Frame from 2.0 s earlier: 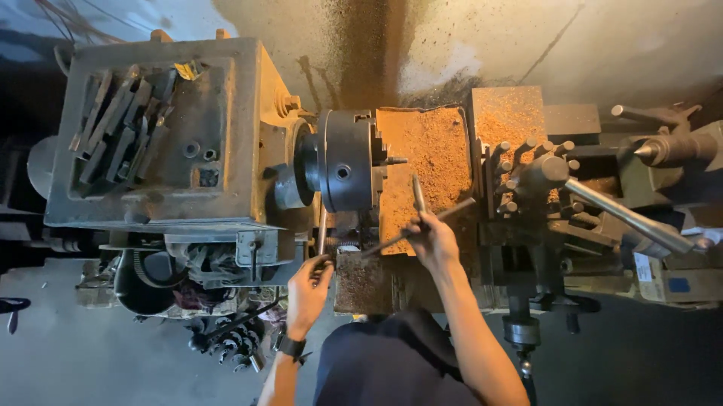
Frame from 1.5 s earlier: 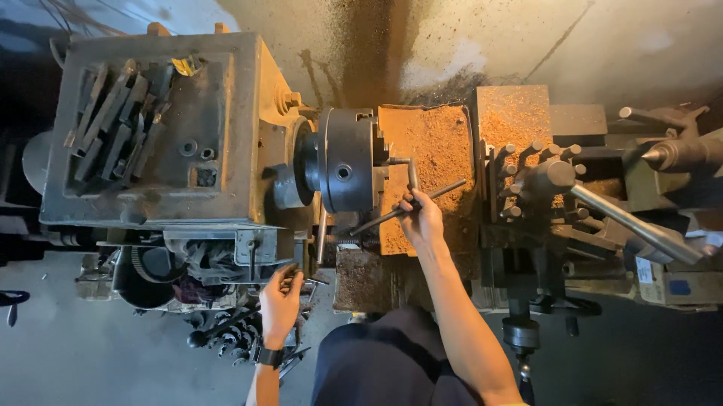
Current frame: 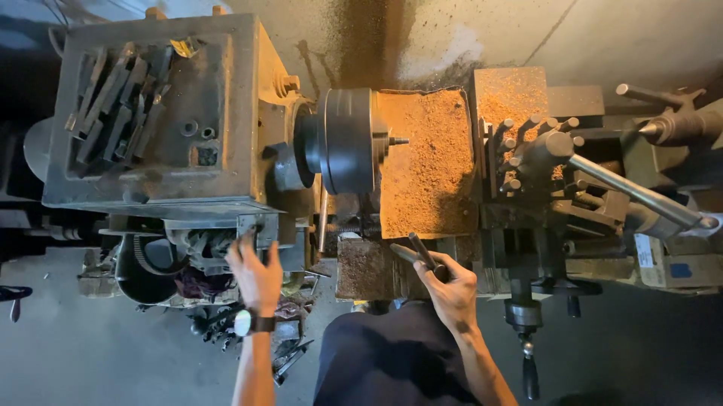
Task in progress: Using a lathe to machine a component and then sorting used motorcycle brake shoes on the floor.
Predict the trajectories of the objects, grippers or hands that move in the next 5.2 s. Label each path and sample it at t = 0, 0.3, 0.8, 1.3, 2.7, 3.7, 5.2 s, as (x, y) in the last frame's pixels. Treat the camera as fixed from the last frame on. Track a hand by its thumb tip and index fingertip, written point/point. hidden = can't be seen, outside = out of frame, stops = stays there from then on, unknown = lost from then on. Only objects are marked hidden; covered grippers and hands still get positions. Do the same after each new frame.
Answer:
T-handle chuck key: (427, 261) (427, 261) (432, 262) (440, 255) (460, 181) (442, 248) (434, 106)
left hand: (275, 247)/(254, 233) (350, 245)/(344, 228) (369, 250)/(366, 233) (366, 247)/(362, 233) (340, 211)/(324, 196) (271, 257)/(259, 245) (368, 178)/(379, 144)
right hand: (419, 265)/(420, 254) (418, 266)/(422, 255) (424, 267)/(427, 258) (433, 256)/(435, 253) (449, 176)/(457, 189) (430, 246)/(431, 245) (417, 97)/(425, 109)

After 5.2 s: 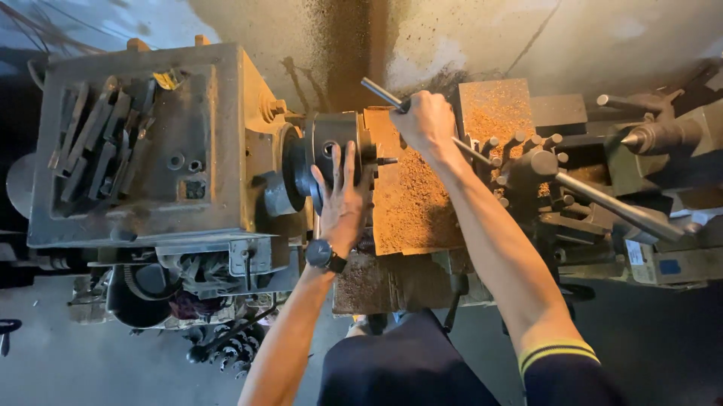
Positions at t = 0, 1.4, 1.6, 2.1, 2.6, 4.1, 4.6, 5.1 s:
T-handle chuck key: (420, 117) (436, 255) (432, 261) (432, 266) (430, 268) (392, 240) (368, 204) (339, 159)
left hand: (358, 197)/(367, 161) (252, 276)/(247, 284) (260, 266)/(254, 281) (255, 280)/(237, 264) (350, 278)/(341, 259) (343, 280)/(339, 266) (362, 199)/(363, 179) (340, 158)/(304, 97)
right hand: (402, 110)/(411, 121) (423, 256)/(425, 257) (420, 262)/(422, 264) (420, 267)/(421, 270) (418, 270)/(420, 270) (378, 247)/(387, 237) (354, 199)/(356, 182) (388, 195)/(375, 161)

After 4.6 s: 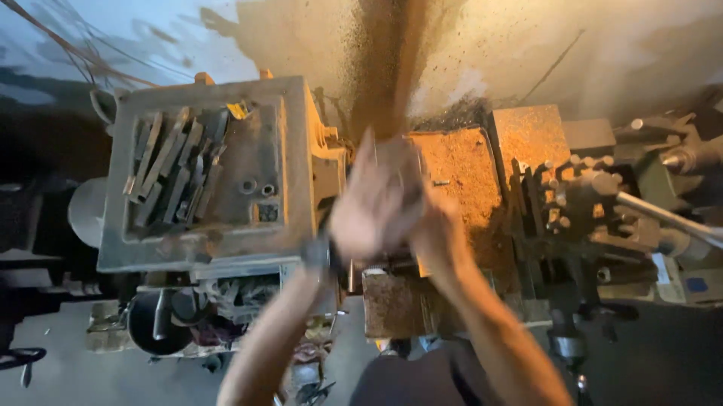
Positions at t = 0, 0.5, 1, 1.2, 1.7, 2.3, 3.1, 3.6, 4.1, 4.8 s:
T-handle chuck key: (408, 207) (387, 164) (386, 142) (370, 168) (352, 187) (357, 171) (428, 227) (462, 251) (466, 256) (467, 258)
small metal shaft workpiece: (441, 183) (441, 183) (418, 170) (411, 170) (403, 176) (412, 166) stops
small lathe switch lever: (294, 278) (294, 278) (294, 278) (294, 278) (294, 278) (294, 278) (294, 278) (270, 263) (265, 262) (300, 235)
left hand: (414, 199)/(416, 180) (387, 163)/(360, 106) (378, 176)/(358, 159) (338, 211)/(338, 194) (247, 191)/(279, 176) (399, 96)/(377, 120) (399, 232)/(395, 214) (272, 264)/(269, 271) (273, 277)/(261, 266) (396, 262)/(391, 247)
right hand: (398, 202)/(399, 186) (427, 199)/(418, 167) (429, 169)/(425, 167) (422, 166)/(423, 177) (414, 167)/(414, 176) (398, 194)/(412, 163) (427, 234)/(428, 231) (448, 250)/(448, 246) (454, 256)/(453, 253) (454, 259)/(453, 255)

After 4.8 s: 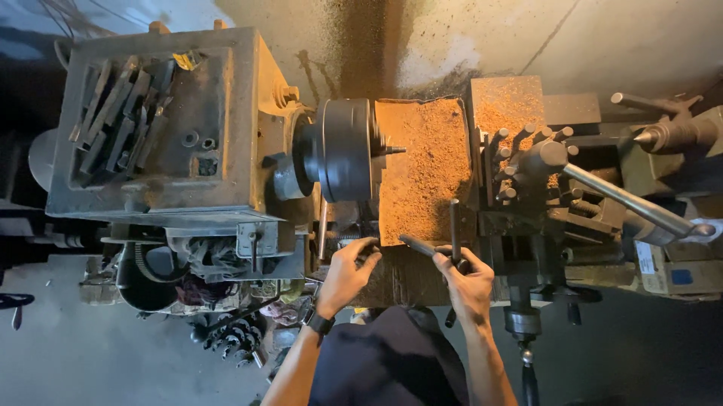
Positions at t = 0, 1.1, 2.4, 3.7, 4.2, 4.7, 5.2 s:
T-handle chuck key: (452, 255) (420, 197) (400, 104) hidden (348, 256) stops
hollow metal cylinder: hidden hidden hidden hidden hidden (583, 286) (431, 330)
small lathe switch lever: (253, 254) (253, 254) (253, 254) (253, 254) (253, 254) (253, 254) (235, 289)
left hand: (379, 256)/(375, 240) (349, 268)/(348, 262) (373, 98)/(362, 88) (344, 253)/(336, 254) (321, 285)/(313, 282) (278, 311)/(276, 304) (249, 288)/(241, 293)
right hand: (438, 255)/(438, 252) (413, 212)/(398, 200) (423, 107)/(447, 104) (435, 335)/(436, 327) (546, 282)/(546, 254) (586, 295)/(592, 286) (416, 334)/(420, 312)

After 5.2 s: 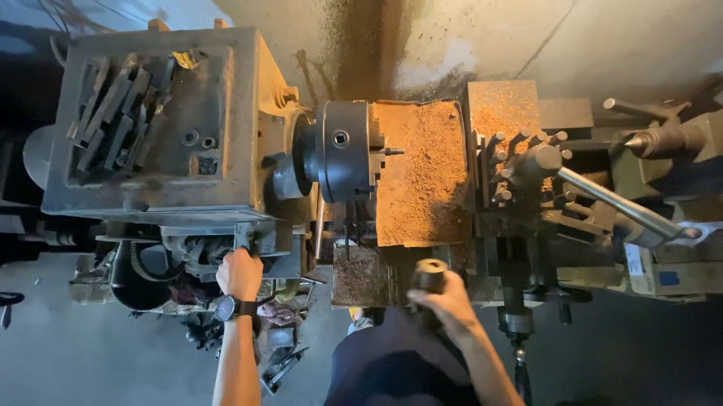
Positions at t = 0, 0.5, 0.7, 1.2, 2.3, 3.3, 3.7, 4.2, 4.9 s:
round lathe chuck: (347, 151) (347, 151) (347, 151) (347, 151) (347, 151) (313, 154) (313, 176) (317, 199) (286, 146)
hollow metal cylinder: (428, 291) (400, 303) (402, 300) (405, 301) (414, 297) (413, 305) (405, 224) (332, 153) (346, 232)
left hand: (255, 255)/(247, 260) (270, 249)/(252, 254) (266, 256)/(247, 239) (336, 251)/(331, 234) (361, 222)/(348, 204) (346, 105)/(339, 71) (304, 241)/(313, 233) (297, 228)/(320, 213) (320, 236)/(335, 233)
right hand: (414, 295)/(418, 276) (381, 305)/(386, 295) (383, 302)/(389, 294) (387, 300)/(392, 293) (396, 292)/(401, 286) (398, 305)/(405, 296) (372, 228)/(385, 212) (311, 163)/(319, 155) (324, 241)/(333, 232)

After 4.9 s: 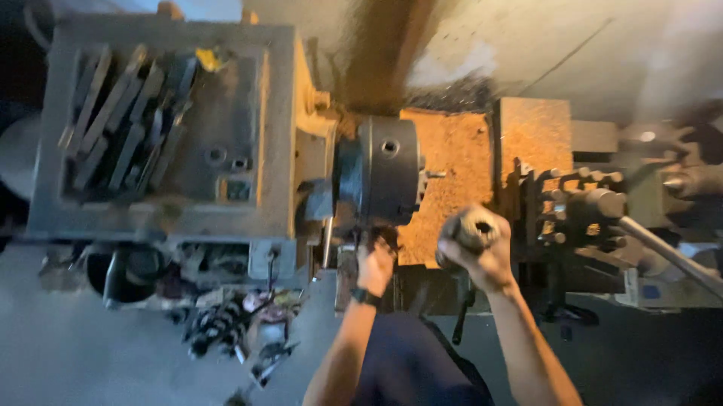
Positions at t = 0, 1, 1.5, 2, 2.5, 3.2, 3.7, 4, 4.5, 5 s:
round lathe chuck: (390, 170) (390, 170) (390, 170) (390, 170) (390, 170) (407, 147) (399, 166) (376, 158) (373, 173) (369, 180)
hollow metal cylinder: (469, 237) (471, 287) (471, 289) (467, 288) (471, 284) (480, 267) (480, 264) (484, 284) (407, 143) (357, 96)
small lathe switch lever: (271, 271) (276, 243) (256, 258) stops
left hand: (369, 232)/(384, 229) (280, 242)/(270, 250) (328, 247)/(313, 236) (404, 255)/(396, 237) (402, 248)/(394, 231) (422, 181)/(399, 142) (418, 159)/(392, 114) (409, 96)/(389, 93) (327, 206)/(345, 193) (315, 208)/(338, 187)
right hand: (443, 245)/(452, 236) (449, 287)/(457, 283) (448, 288)/(458, 286) (445, 287)/(455, 285) (449, 283)/(459, 282) (459, 264)/(466, 261) (458, 261)/(465, 257) (461, 278)/(470, 274) (381, 151)/(393, 140) (327, 115)/(336, 110)

